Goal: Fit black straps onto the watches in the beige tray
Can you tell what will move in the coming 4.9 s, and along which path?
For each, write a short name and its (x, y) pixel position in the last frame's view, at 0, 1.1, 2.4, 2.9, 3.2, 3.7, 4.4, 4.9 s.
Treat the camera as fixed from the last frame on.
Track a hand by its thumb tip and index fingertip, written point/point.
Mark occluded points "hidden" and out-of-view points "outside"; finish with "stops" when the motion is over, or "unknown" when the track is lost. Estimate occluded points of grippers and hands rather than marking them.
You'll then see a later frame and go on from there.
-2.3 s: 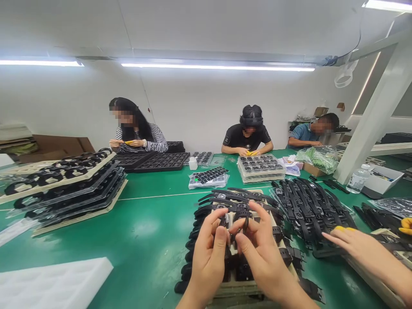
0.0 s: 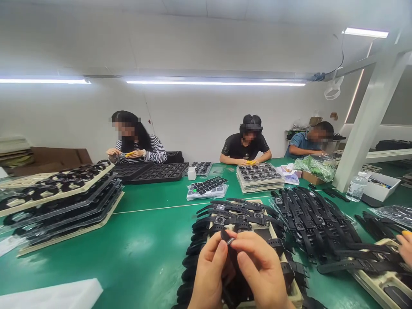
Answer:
black smartwatch with strap: (229, 253) (248, 287) (245, 257) (251, 252) (235, 255) (228, 248) (226, 235) (252, 226)
left hand: (229, 241)/(235, 239) (250, 246)/(259, 260) (253, 255)/(254, 240) (248, 265)/(256, 251) (243, 252)/(245, 242) (221, 233)/(224, 227) unknown
right hand: (238, 253)/(231, 245) (259, 217)/(250, 220) (250, 237)/(242, 237) (258, 230)/(250, 233) (248, 247)/(231, 232) (235, 259)/(233, 235) (226, 251)/(225, 223) (255, 236)/(251, 214)

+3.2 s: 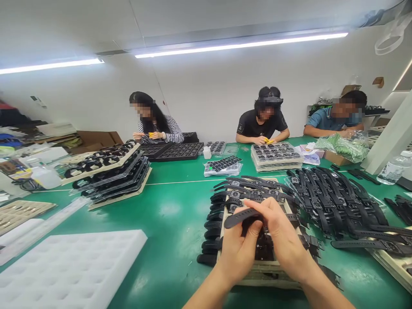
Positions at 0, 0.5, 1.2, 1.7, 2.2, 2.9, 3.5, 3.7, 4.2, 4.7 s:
black smartwatch with strap: (250, 223) (244, 216) (241, 206) (268, 200) (260, 214) (256, 218) (260, 218) stops
left hand: (257, 221)/(260, 213) (237, 204)/(239, 198) unknown
right hand: (264, 217)/(246, 203) (250, 226)/(248, 206) (241, 219)/(240, 196) (271, 208)/(267, 188) (265, 207)/(255, 202) (267, 215)/(259, 208) (273, 217)/(262, 209) (276, 215)/(267, 214) (272, 213)/(265, 218) (269, 209)/(265, 214)

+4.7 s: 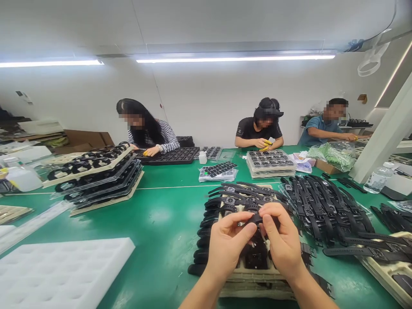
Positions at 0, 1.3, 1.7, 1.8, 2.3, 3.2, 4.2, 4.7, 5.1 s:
black smartwatch with strap: (255, 223) (250, 223) (246, 228) (252, 224) (254, 221) (254, 223) (261, 227) (265, 228) (265, 225)
left hand: (255, 224)/(252, 217) (259, 231)/(251, 215) (260, 234)/(253, 219) (260, 231)/(252, 217) (255, 229)/(249, 215) (253, 222)/(252, 215) (247, 228)/(257, 226) (251, 235)/(258, 232) (248, 234)/(256, 236)
right hand: (264, 216)/(259, 220) (262, 220)/(257, 215) (251, 223)/(247, 215) (262, 221)/(258, 212) (265, 216)/(260, 215) (258, 214)/(250, 215) (250, 227)/(252, 224) (251, 232)/(255, 229) (250, 223)/(249, 226)

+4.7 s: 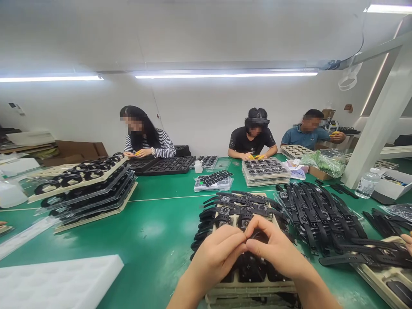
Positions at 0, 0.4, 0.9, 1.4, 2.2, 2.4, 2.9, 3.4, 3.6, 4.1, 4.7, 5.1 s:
black smartwatch with strap: (256, 238) (256, 234) (260, 247) (278, 219) (267, 221) (265, 220) (265, 224) (265, 224) (265, 224) (265, 224) hidden hidden
black smartwatch with strap: (225, 210) (225, 210) (225, 210) (225, 210) (225, 210) (225, 210) (224, 208) (202, 206) (197, 230) (193, 242) (244, 231) (241, 237)
left hand: (244, 245)/(251, 243) (240, 245)/(249, 246) (239, 249)/(247, 248) (221, 241)/(233, 241) (208, 237)/(216, 238) (201, 235)/(207, 235) (187, 233)/(193, 235) (177, 210)/(188, 199) (192, 211)/(213, 219) (196, 219)/(201, 212) (242, 234)/(240, 244) (247, 240)/(245, 222)
right hand: (243, 243)/(248, 239) (243, 233)/(243, 237) (250, 243)/(241, 243) (270, 214)/(267, 209) (265, 220)/(260, 218) (262, 217)/(257, 213) (233, 208)/(236, 204) (217, 191)/(216, 193) (218, 203)/(217, 207) outside/(216, 293) (263, 208)/(253, 214) (246, 217)/(245, 225)

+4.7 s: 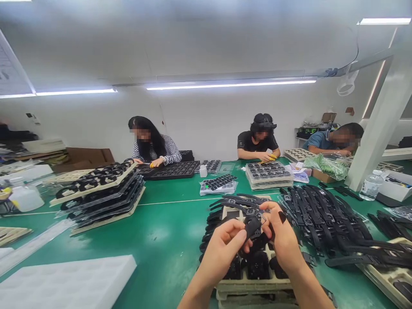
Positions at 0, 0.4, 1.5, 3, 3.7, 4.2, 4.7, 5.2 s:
black smartwatch with strap: (252, 227) (249, 232) (252, 234) (242, 232) (243, 236) (247, 267) (253, 268) (262, 258)
left hand: (250, 230)/(249, 240) (255, 236)/(252, 221) (259, 243)/(259, 227) (240, 224)/(244, 216) (241, 224)/(248, 221) (257, 235)/(263, 250) (257, 236)/(260, 251) (266, 238)/(275, 254)
right hand: (269, 207)/(260, 214) (253, 215)/(253, 224) (256, 219)/(255, 219) (246, 233)/(247, 230) (243, 236)/(241, 233) (252, 229)/(251, 242) (254, 235)/(250, 242) (270, 209)/(266, 215)

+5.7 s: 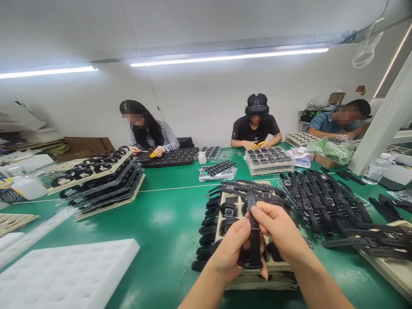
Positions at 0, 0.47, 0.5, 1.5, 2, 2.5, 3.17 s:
black smartwatch with strap: (254, 245) (253, 241) (252, 241) (254, 241) (255, 240) (258, 239) (259, 219)
left hand: (252, 221)/(263, 235) (252, 218)/(266, 233) (252, 219)/(266, 233) (252, 224)/(266, 237) (252, 225)/(267, 230) (257, 225)/(269, 230) (251, 234)/(260, 222)
right hand: (251, 205)/(251, 219) (253, 202)/(253, 218) (253, 202)/(254, 218) (257, 202)/(261, 221) (257, 203)/(260, 221) (261, 204)/(258, 216) (263, 203)/(255, 209)

